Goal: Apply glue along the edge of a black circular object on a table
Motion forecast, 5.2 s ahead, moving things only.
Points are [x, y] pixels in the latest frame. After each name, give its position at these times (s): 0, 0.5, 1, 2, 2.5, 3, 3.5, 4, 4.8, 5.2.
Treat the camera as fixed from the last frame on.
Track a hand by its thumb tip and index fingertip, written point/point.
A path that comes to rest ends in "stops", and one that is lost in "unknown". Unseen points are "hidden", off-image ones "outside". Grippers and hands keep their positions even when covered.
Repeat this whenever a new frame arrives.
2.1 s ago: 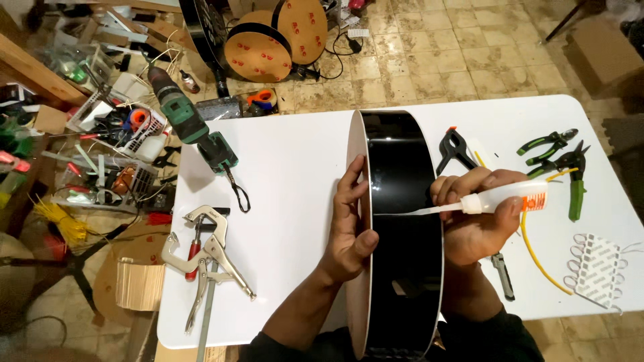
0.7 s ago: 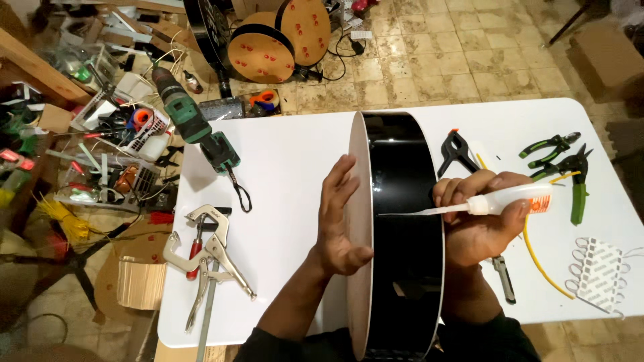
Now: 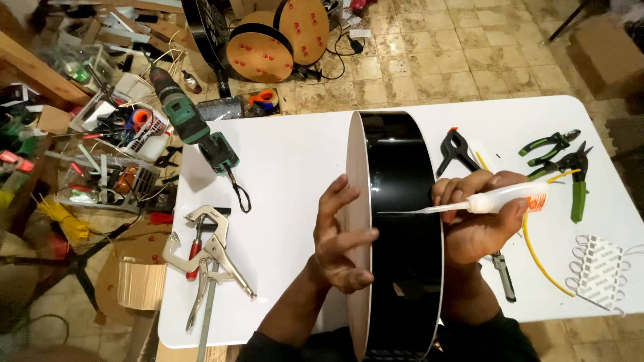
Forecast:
black circular light box with white rims: [397, 234] [396, 233] [395, 232] [397, 217] [398, 207] stops
white glue bottle with long nozzle: [503, 199] [502, 199] [503, 200] [502, 217] [502, 208] [496, 198] stops
left hand: [370, 279]/[377, 237] [370, 291]/[377, 239] [368, 258]/[377, 183] [382, 251]/[367, 174] [382, 217]/[366, 154] stops
right hand: [521, 204]/[492, 187] [523, 203]/[492, 187] [523, 205]/[492, 187] [518, 226]/[494, 206] [517, 213]/[494, 194] [507, 201]/[489, 185] stops

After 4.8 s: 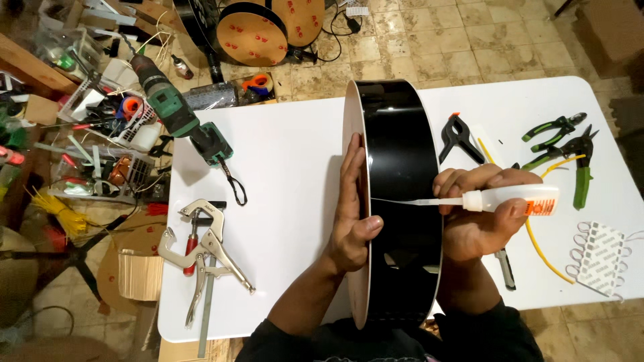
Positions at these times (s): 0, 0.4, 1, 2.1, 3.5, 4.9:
left hand: [376, 217]/[362, 150] [376, 218]/[363, 150] [375, 219]/[363, 151] [375, 221]/[362, 153] [356, 218]/[349, 128] [382, 250]/[361, 160]
right hand: [518, 202]/[498, 185] [518, 202]/[497, 187] [517, 204]/[497, 186] [520, 202]/[497, 185] [536, 207]/[506, 189] [536, 210]/[505, 192]

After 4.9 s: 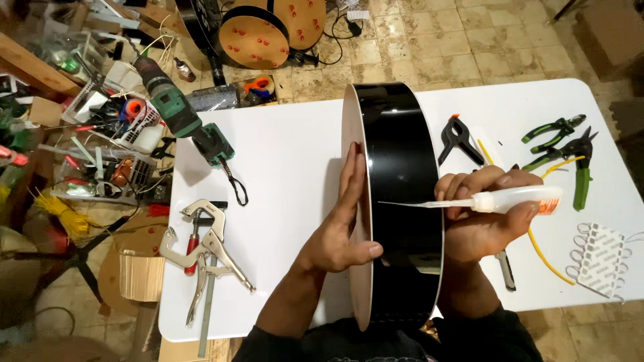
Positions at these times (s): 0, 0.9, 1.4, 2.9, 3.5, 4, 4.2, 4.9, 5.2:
black circular light box with white rims: [396, 206] [399, 207] [398, 203] [400, 203] [400, 195] [395, 186] [392, 185] [395, 197] [393, 197]
white glue bottle with long nozzle: [511, 201] [519, 211] [514, 200] [513, 194] [496, 251] [474, 199] [456, 188] [467, 197] [492, 211]
left hand: [382, 245]/[362, 157] [386, 243]/[362, 145] [376, 211]/[363, 147] [385, 219]/[357, 138] [377, 230]/[364, 172] [382, 231]/[362, 167] [380, 227]/[362, 169] [378, 220]/[366, 161] [376, 212]/[365, 161]
right hand: [533, 206]/[503, 188] [545, 218]/[505, 200] [537, 206]/[503, 187] [536, 200]/[501, 183] [498, 276]/[517, 245] [406, 246]/[463, 196] [398, 230]/[447, 178] [417, 217]/[467, 181] [511, 240]/[495, 188]

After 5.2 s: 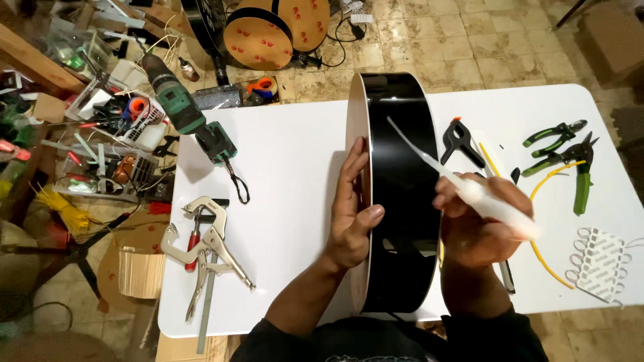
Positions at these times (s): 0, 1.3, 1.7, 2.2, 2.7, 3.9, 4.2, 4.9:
black circular light box with white rims: [395, 193] [393, 185] [393, 186] [393, 187] [393, 189] [397, 188] [400, 187] [410, 197]
white glue bottle with long nozzle: [493, 207] [496, 161] [497, 161] [502, 164] [491, 162] stops
left hand: [378, 208]/[368, 157] [374, 201]/[365, 152] [374, 201]/[365, 152] [375, 199]/[365, 151] [364, 194]/[371, 160] [368, 197]/[375, 175] [367, 195]/[376, 173] [374, 199]/[382, 178]
right hand: [511, 236]/[497, 185] [521, 150]/[477, 158] [522, 150]/[478, 157] [535, 155]/[485, 160] [522, 162]/[476, 153] [525, 164]/[472, 153] [522, 163]/[473, 152] [523, 165]/[477, 150]

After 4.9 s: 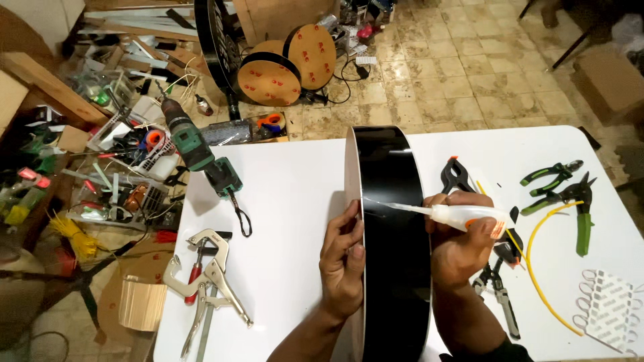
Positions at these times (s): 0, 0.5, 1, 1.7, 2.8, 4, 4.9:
black circular light box with white rims: [390, 246] [392, 249] [393, 251] [394, 245] [391, 231] [399, 222] [397, 218]
white glue bottle with long nozzle: [466, 218] [467, 227] [470, 210] [465, 187] [479, 224] [492, 219] [492, 220]
left hand: [358, 248]/[366, 227] [361, 251]/[363, 233] [389, 229]/[355, 155] [385, 249]/[351, 167] [385, 273]/[352, 193] [395, 256]/[362, 186] [392, 255]/[359, 191]
right hand: [488, 222]/[451, 205] [488, 233]/[453, 211] [500, 212]/[453, 193] [495, 187]/[447, 174] [512, 227]/[469, 212] [525, 218]/[479, 210] [523, 215]/[478, 209]

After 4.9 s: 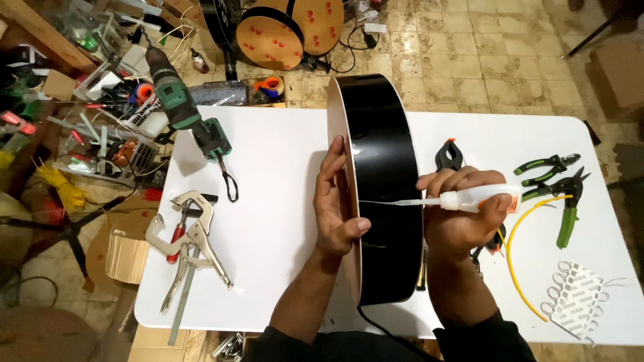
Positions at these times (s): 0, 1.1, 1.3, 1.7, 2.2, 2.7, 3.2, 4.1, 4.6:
black circular light box with white rims: [380, 190] [379, 193] [380, 193] [381, 193] [384, 194] [382, 195] [384, 195] [388, 216] [389, 210]
white glue bottle with long nozzle: [477, 199] [474, 200] [476, 198] [476, 211] [479, 202] [476, 200] [470, 228] [484, 206] [497, 208]
left hand: [370, 226]/[344, 158] [366, 227]/[345, 162] [367, 226]/[347, 162] [369, 223]/[353, 162] [370, 219]/[340, 145] [372, 223]/[341, 143] [379, 262]/[354, 181] [372, 246]/[358, 192] [373, 233]/[359, 183]
right hand: [509, 197]/[465, 188] [502, 196]/[465, 188] [505, 197]/[465, 187] [506, 217]/[467, 197] [507, 213]/[469, 188] [506, 210]/[468, 185] [507, 247]/[463, 218] [516, 213]/[473, 195] [523, 205]/[484, 193]

